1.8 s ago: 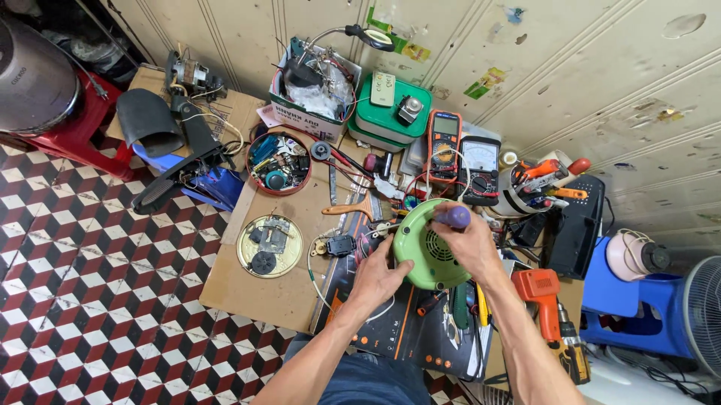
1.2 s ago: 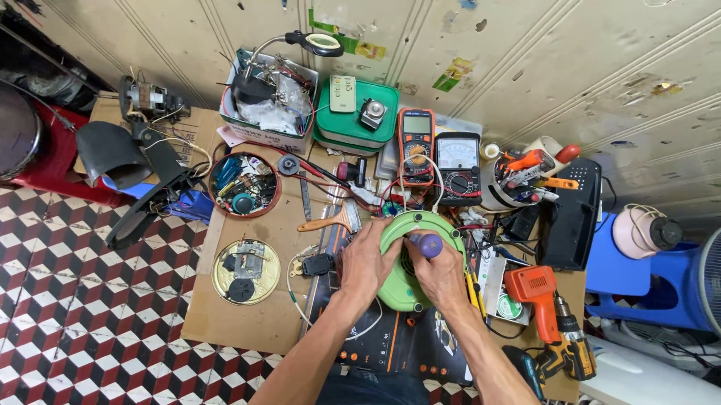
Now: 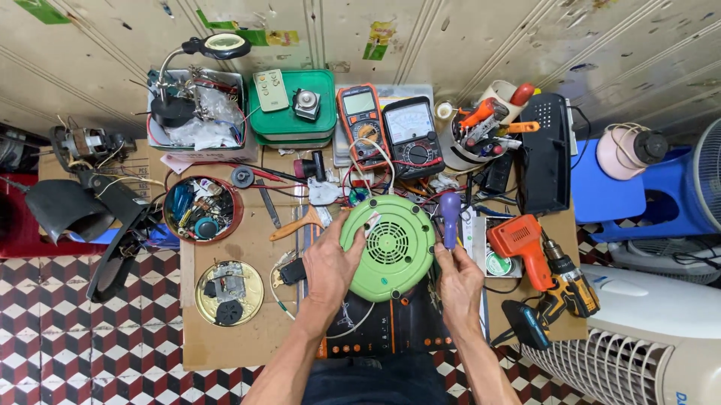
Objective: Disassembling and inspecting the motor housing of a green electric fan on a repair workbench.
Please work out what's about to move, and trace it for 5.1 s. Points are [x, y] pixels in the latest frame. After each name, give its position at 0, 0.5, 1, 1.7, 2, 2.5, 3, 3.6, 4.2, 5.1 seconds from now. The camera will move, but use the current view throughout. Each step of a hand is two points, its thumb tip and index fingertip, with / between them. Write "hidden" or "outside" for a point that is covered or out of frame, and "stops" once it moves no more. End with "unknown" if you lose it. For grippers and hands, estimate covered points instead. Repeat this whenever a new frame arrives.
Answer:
purple-handled screwdriver: [449, 225] [445, 224] [444, 238] [439, 235] [436, 236] [427, 246] [429, 250] [430, 248] [434, 237] [444, 239]
left hand: [361, 230]/[344, 211] [362, 229]/[344, 212] [362, 231]/[348, 206] [363, 230]/[347, 206] [364, 229]/[345, 204] [378, 211]/[369, 191] [379, 212]/[370, 187] [378, 210]/[369, 187] [378, 209]/[366, 191] [379, 240]/[349, 198]
right hand: [440, 248]/[434, 250] [437, 245]/[432, 240] [437, 259]/[429, 248] [424, 256]/[426, 245] [422, 258]/[424, 247] [420, 265]/[423, 256] [420, 275]/[427, 266] [422, 271]/[428, 262] [426, 256]/[422, 256] [441, 253]/[429, 256]

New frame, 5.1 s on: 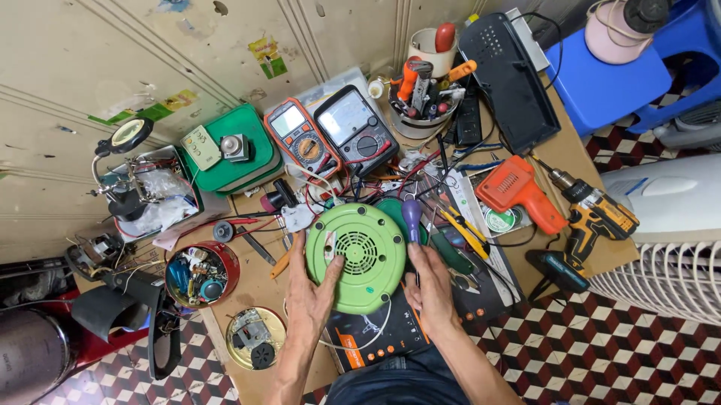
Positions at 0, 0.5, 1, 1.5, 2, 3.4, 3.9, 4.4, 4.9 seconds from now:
green motor housing with white cord: [356, 256] [350, 253] [363, 250] [348, 262] [340, 275] [352, 253] [353, 245] [364, 227] [393, 207]
purple-handled screwdriver: [413, 231] [435, 237] hidden hidden hidden hidden hidden hidden hidden
left hand: [339, 260]/[299, 229] [320, 262]/[303, 237] [329, 288]/[332, 271] [360, 319]/[310, 299] [361, 332]/[294, 311] [312, 292]/[333, 260] [314, 269]/[334, 245] [325, 271]/[331, 249] [337, 271]/[330, 244]
right hand: [413, 247]/[406, 251] [443, 261]/[447, 244] [390, 253]/[400, 212] [384, 251]/[387, 221] [377, 258]/[380, 228] [346, 264]/[352, 195] [348, 256]/[357, 191] [383, 209]/[390, 183] [436, 194]/[431, 189]

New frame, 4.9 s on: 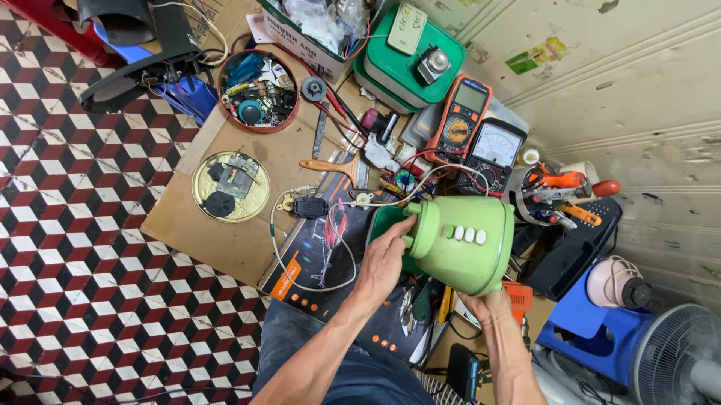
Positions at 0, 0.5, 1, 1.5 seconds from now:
green motor housing with white cord: [462, 242] [459, 222] [447, 242] [427, 244]
left hand: [400, 241]/[412, 216] [402, 219]/[409, 207] [398, 235]/[401, 226] [375, 240]/[375, 232]
right hand: [477, 263]/[469, 254] [488, 236]/[462, 235] [477, 250]/[477, 250] [433, 255]/[486, 252]

